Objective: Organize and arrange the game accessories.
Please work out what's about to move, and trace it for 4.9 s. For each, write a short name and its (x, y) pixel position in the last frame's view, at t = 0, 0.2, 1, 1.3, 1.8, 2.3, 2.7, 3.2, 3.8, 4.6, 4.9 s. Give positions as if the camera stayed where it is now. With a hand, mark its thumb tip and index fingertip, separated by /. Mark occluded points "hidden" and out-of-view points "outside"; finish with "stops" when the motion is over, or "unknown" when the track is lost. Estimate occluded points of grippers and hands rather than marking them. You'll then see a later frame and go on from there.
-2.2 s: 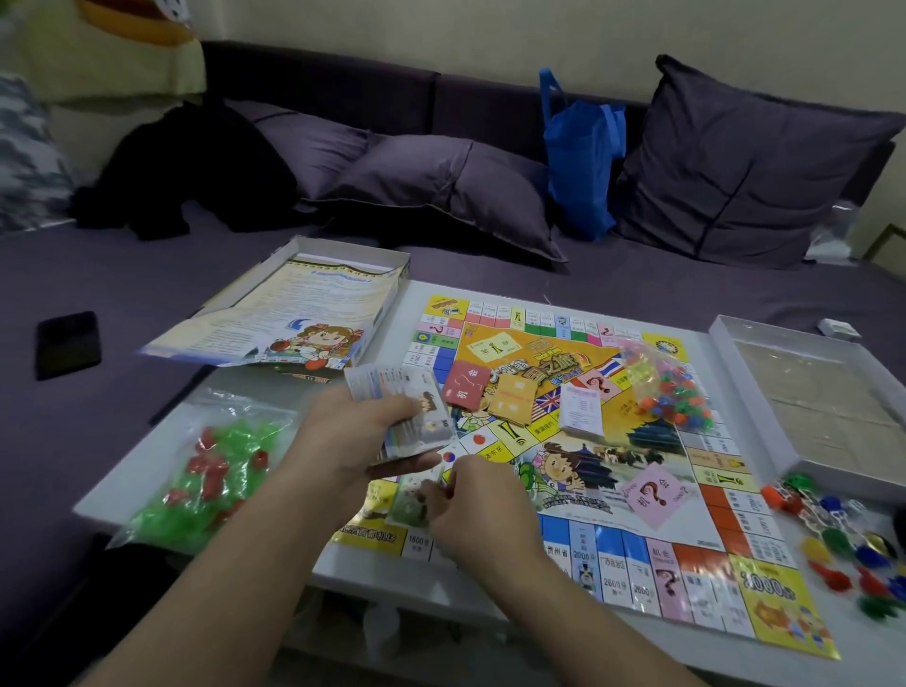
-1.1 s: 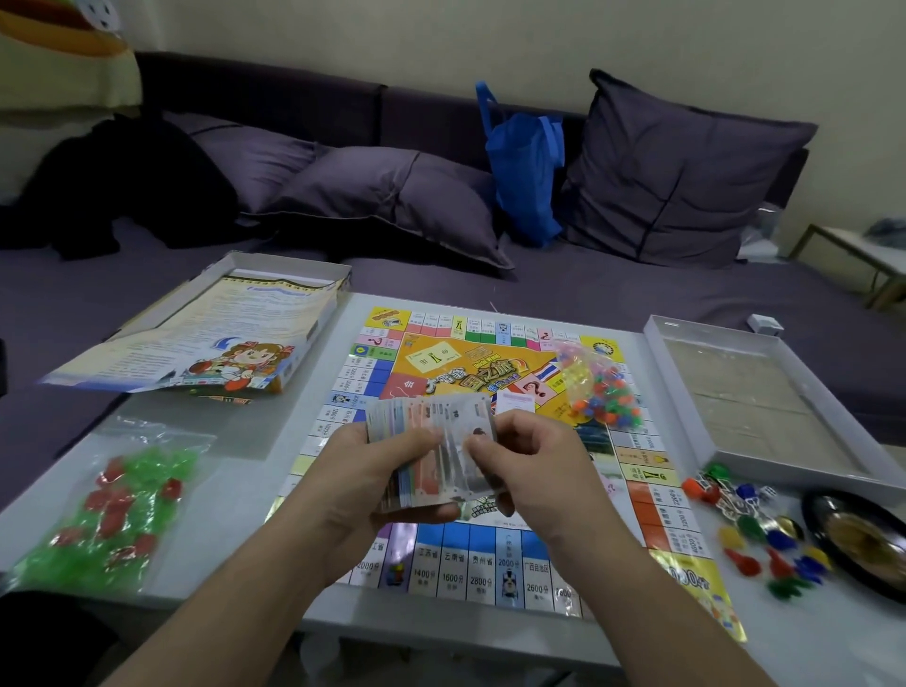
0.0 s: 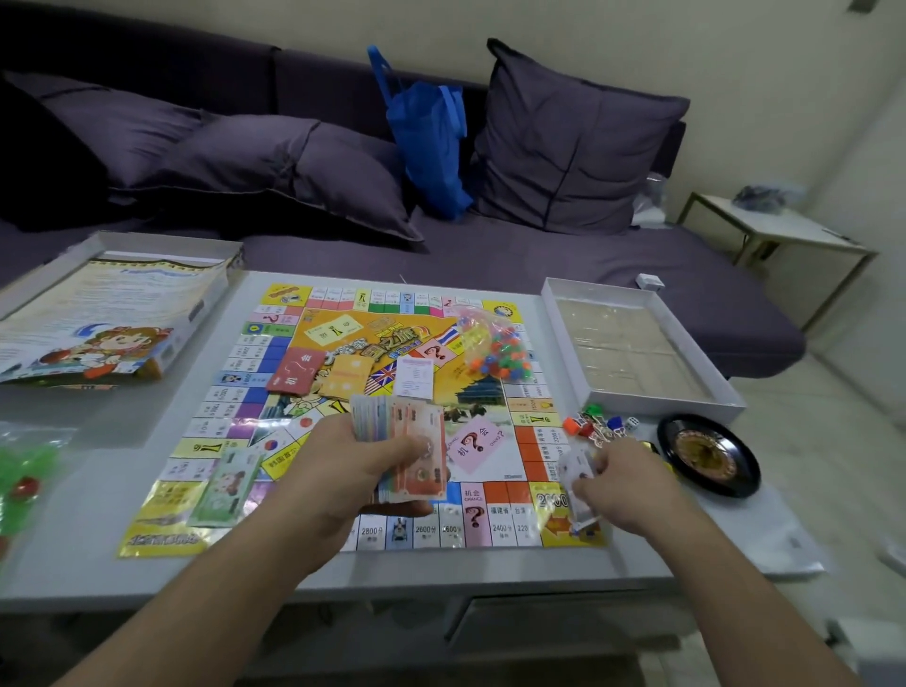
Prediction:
stack of mixed play money: (401, 449) (411, 455) (400, 458) (386, 461) (346, 459) (315, 448) (301, 446) (330, 452) (329, 449) (268, 440) (278, 445)
red play banknotes: (420, 448) (428, 454) (448, 446) (431, 455) (404, 449) (395, 454) (382, 493) (389, 506) stops
teal play banknotes: hidden hidden hidden hidden hidden (328, 448) (314, 444) (358, 447) (366, 440) (331, 491) (332, 499)
green play banknotes: hidden hidden hidden hidden hidden hidden hidden hidden hidden (277, 435) (298, 438)
left hand: (426, 449)/(419, 437) (435, 456)/(427, 445) (425, 449)/(423, 435) (422, 453)/(416, 438) (387, 453)/(380, 438) (343, 447)/(329, 437) (334, 442)/(318, 431) (359, 437)/(360, 430) (354, 439)/(352, 425) (296, 431)/(284, 422) (312, 439)/(301, 427)
right hand: (585, 487)/(605, 493) (584, 494)/(606, 499) (451, 445)/(459, 447) (434, 452)/(439, 457) (408, 448)/(416, 442) (407, 450)/(413, 450) (392, 481)/(406, 470) (371, 440)/(377, 444) (378, 431)/(384, 440) (332, 481)/(361, 472) (349, 430)/(343, 441)

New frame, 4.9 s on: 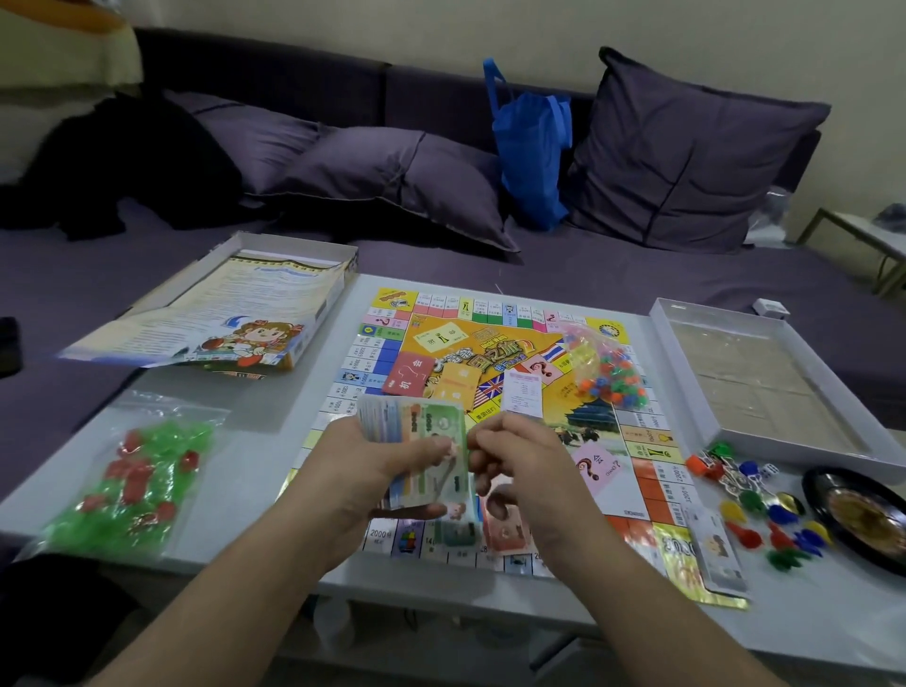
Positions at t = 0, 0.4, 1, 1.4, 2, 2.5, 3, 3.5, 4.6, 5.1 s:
stack of mixed play money: (415, 452) (352, 430) (296, 419) (306, 423) (328, 432) (318, 426) (311, 426) (324, 427) (304, 423) (300, 419)
teal play banknotes: (457, 516) (457, 516) (457, 516) (457, 516) (439, 506) (430, 498) (387, 485) (435, 506) (409, 492) (360, 478)
green play banknotes: (444, 449) (452, 434) (333, 490) stops
orange play banknotes: hidden (370, 430) (315, 418) (324, 424) (344, 433) (335, 428) (329, 427) (342, 426) (322, 424) (318, 418)
left hand: (450, 450)/(434, 435) (392, 428)/(378, 422) (331, 414)/(320, 408) (341, 423)/(330, 413) (360, 430)/(355, 421) (351, 425)/(341, 415) (343, 424)/(335, 414) (356, 425)/(347, 414) (338, 422)/(327, 412) (333, 412)/(326, 403)
right hand: (479, 444)/(474, 455) (465, 425)/(482, 418) (359, 479)/(357, 471) (462, 456)/(440, 421) (435, 541)/(416, 438) (437, 500)/(410, 446) (402, 476)/(382, 437) (439, 497)/(424, 451) (427, 491)/(419, 461) (372, 473)/(361, 410)

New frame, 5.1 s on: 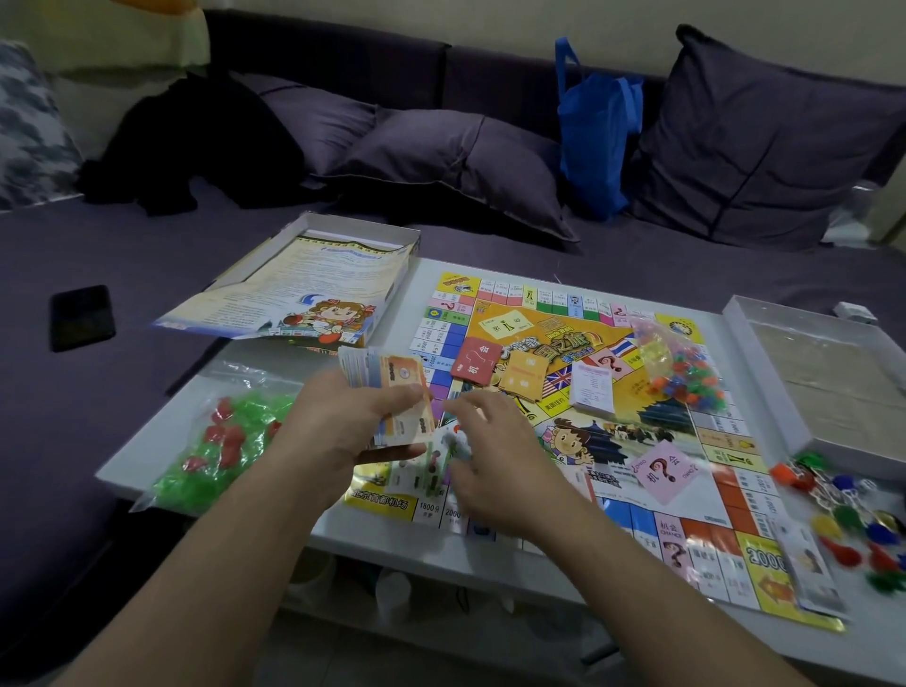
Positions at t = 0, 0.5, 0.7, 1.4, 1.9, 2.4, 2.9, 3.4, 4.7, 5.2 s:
stack of mixed play money: (389, 398) (392, 398) (398, 398) (434, 418) (437, 417) (431, 416) (458, 428) (446, 428) (363, 385) (443, 414)
red play banknotes: (576, 484) (576, 484) (578, 490) (583, 509) (582, 505) (516, 475) (517, 490) stops
teal play banknotes: (457, 460) (450, 479) (474, 480) stops
orange play banknotes: (406, 398) (409, 399) (413, 400) (449, 420) (451, 419) (446, 418) (484, 425) (489, 424) (381, 459) (381, 459)
blue play banknotes: hidden hidden hidden hidden hidden hidden hidden hidden (383, 388) (490, 408)
left hand: (423, 393)/(412, 384) (425, 391)/(413, 383) (430, 394)/(419, 385) (466, 417)/(449, 408) (468, 417)/(452, 409) (466, 415)/(451, 406) (489, 409)/(482, 407) (488, 421)/(467, 401) (401, 380)/(380, 370) (469, 410)/(470, 393)
right hand: (452, 456)/(440, 393) (425, 490)/(406, 437) (468, 478)/(454, 409) (579, 537)/(569, 478) (584, 523)/(574, 484) (521, 476)/(505, 421) (500, 430)/(509, 424) (498, 430)/(505, 426) (432, 401)/(430, 415) (497, 412)/(504, 410)

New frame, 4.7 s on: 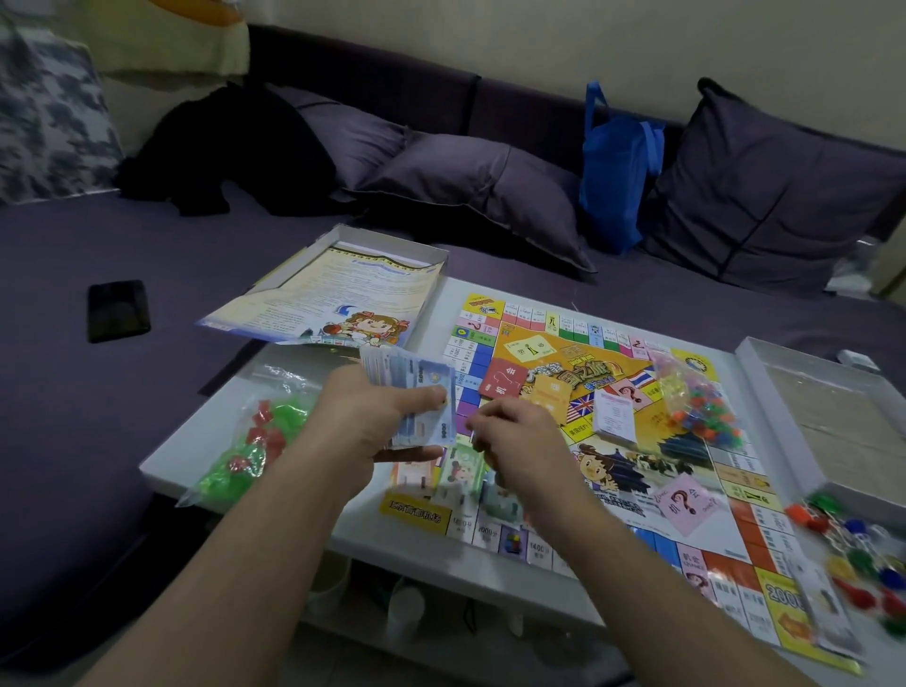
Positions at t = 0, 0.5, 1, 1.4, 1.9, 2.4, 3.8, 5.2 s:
stack of mixed play money: (412, 398) (488, 432) (506, 437) (492, 438) (480, 435) (397, 394) (526, 447) (608, 472)
blue play banknotes: (432, 402) (530, 430) (558, 428) (549, 435) (523, 434) (495, 420) (372, 448) (372, 448)
left hand: (450, 396)/(427, 385) (516, 430)/(513, 413) (527, 430)/(527, 411) (535, 437)/(526, 415) (526, 433)/(520, 412) (443, 393)/(431, 393) (561, 452)/(545, 443) (647, 479)/(636, 464)
right hand: (473, 418)/(470, 432) (540, 434)/(546, 432) (560, 425)/(555, 415) (546, 428)/(546, 424) (537, 427)/(515, 436) (517, 415)/(515, 424) (523, 497)/(534, 389) (677, 476)/(669, 476)

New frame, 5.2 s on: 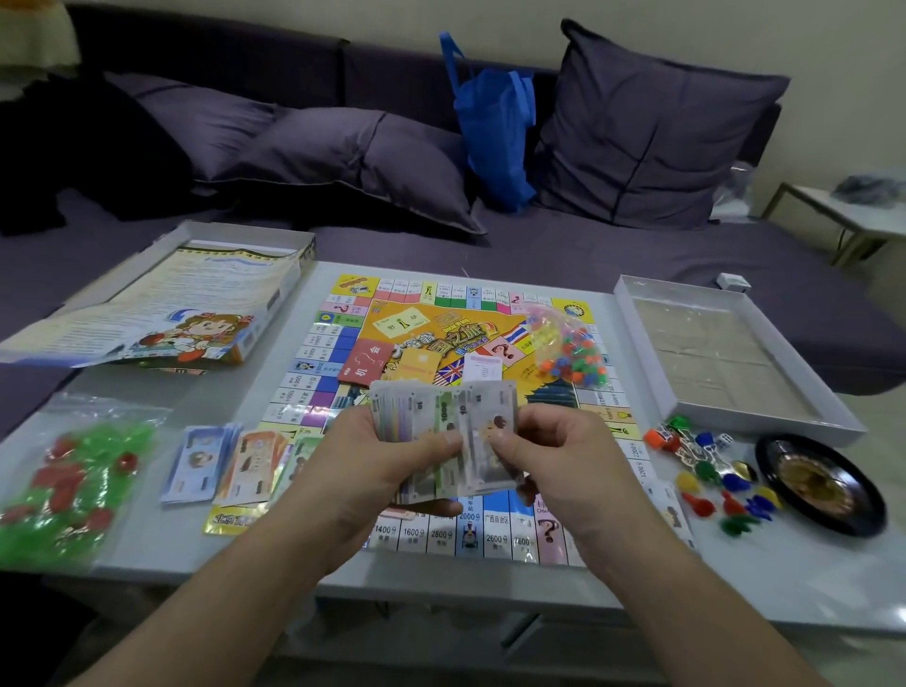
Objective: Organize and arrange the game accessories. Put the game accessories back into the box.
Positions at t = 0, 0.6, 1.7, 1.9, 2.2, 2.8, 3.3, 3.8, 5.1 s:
stack of mixed play money: (420, 442) (371, 416) (437, 459) (443, 465) (452, 468) (461, 476) (460, 474) stops
grey play banknotes: (671, 514) (671, 514) (671, 514) (671, 514) (654, 503) (661, 526) (669, 519) (668, 541) (640, 499)
grey play banknotes: (490, 435) (570, 465) (590, 494) stops
green play banknotes: (449, 439) (397, 410) (466, 460) (469, 468) (477, 472) (486, 480) (484, 478) stops
left hand: (455, 442)/(454, 427) (400, 413)/(387, 406) (468, 459)/(458, 450) (474, 467)/(466, 460) (480, 473)/(470, 460) (490, 481)/(477, 471) (485, 478)/(478, 466) stops
right hand: (493, 432)/(483, 434) (573, 457)/(583, 465) (546, 499)/(552, 494) (526, 536)/(520, 532) (658, 520)/(629, 447) (658, 534)/(647, 498) (674, 496)/(639, 472) (603, 466)/(566, 418) (644, 492)/(620, 484)

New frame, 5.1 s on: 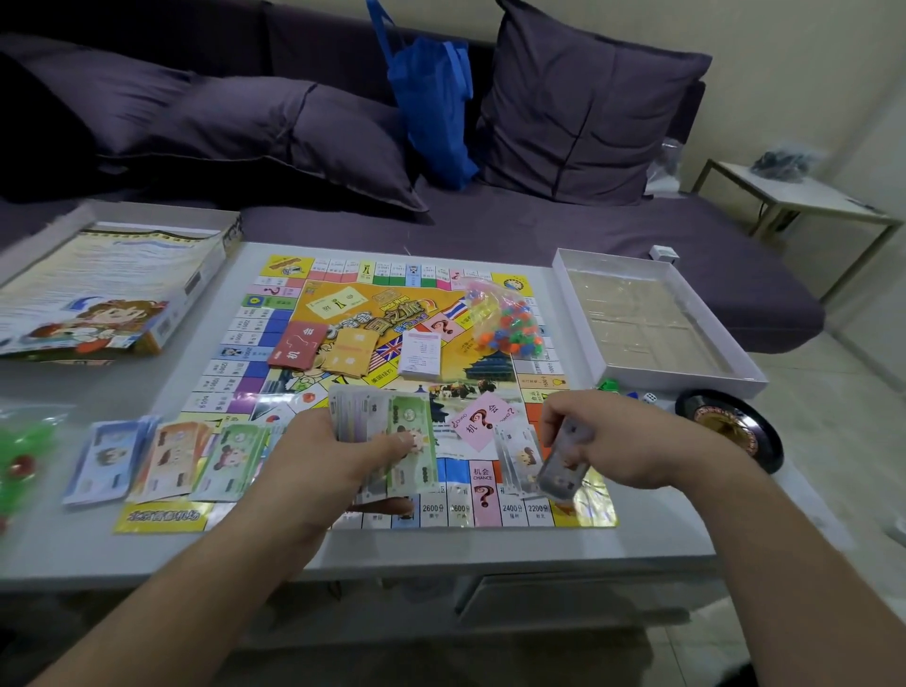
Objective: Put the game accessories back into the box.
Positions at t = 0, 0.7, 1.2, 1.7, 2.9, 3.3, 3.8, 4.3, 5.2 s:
stack of mixed play money: (385, 442) (377, 439) (383, 443) (264, 405) (258, 399) (310, 402) (375, 424) (384, 429) (358, 431)
grey play banknotes: (566, 458) (518, 453) hidden hidden hidden hidden hidden hidden hidden
green play banknotes: (412, 443) (402, 439) (431, 434) (377, 412) hidden hidden (223, 457) stops
grey play banknotes: hidden hidden hidden (274, 405) (286, 386) (378, 386) (535, 399) (512, 457) (522, 465)
purple play banknotes: hidden hidden hidden hidden hidden (323, 399) (394, 421) (408, 427) (498, 390)
left hand: (412, 443)/(405, 433) (405, 438)/(396, 427) (429, 441)/(427, 430) (291, 401)/(278, 391) (275, 374)/(288, 373) (360, 394)/(360, 378) (407, 416)/(392, 403) (421, 428)/(411, 417) (392, 424)/(385, 418)
right hand: (570, 450)/(547, 444) (526, 500)/(492, 403) (431, 434)/(429, 430) (398, 409)/(400, 442) (317, 390)/(330, 400) (386, 389)/(386, 399) (537, 410)/(552, 413) (504, 425)/(513, 422) (501, 396)/(506, 408)

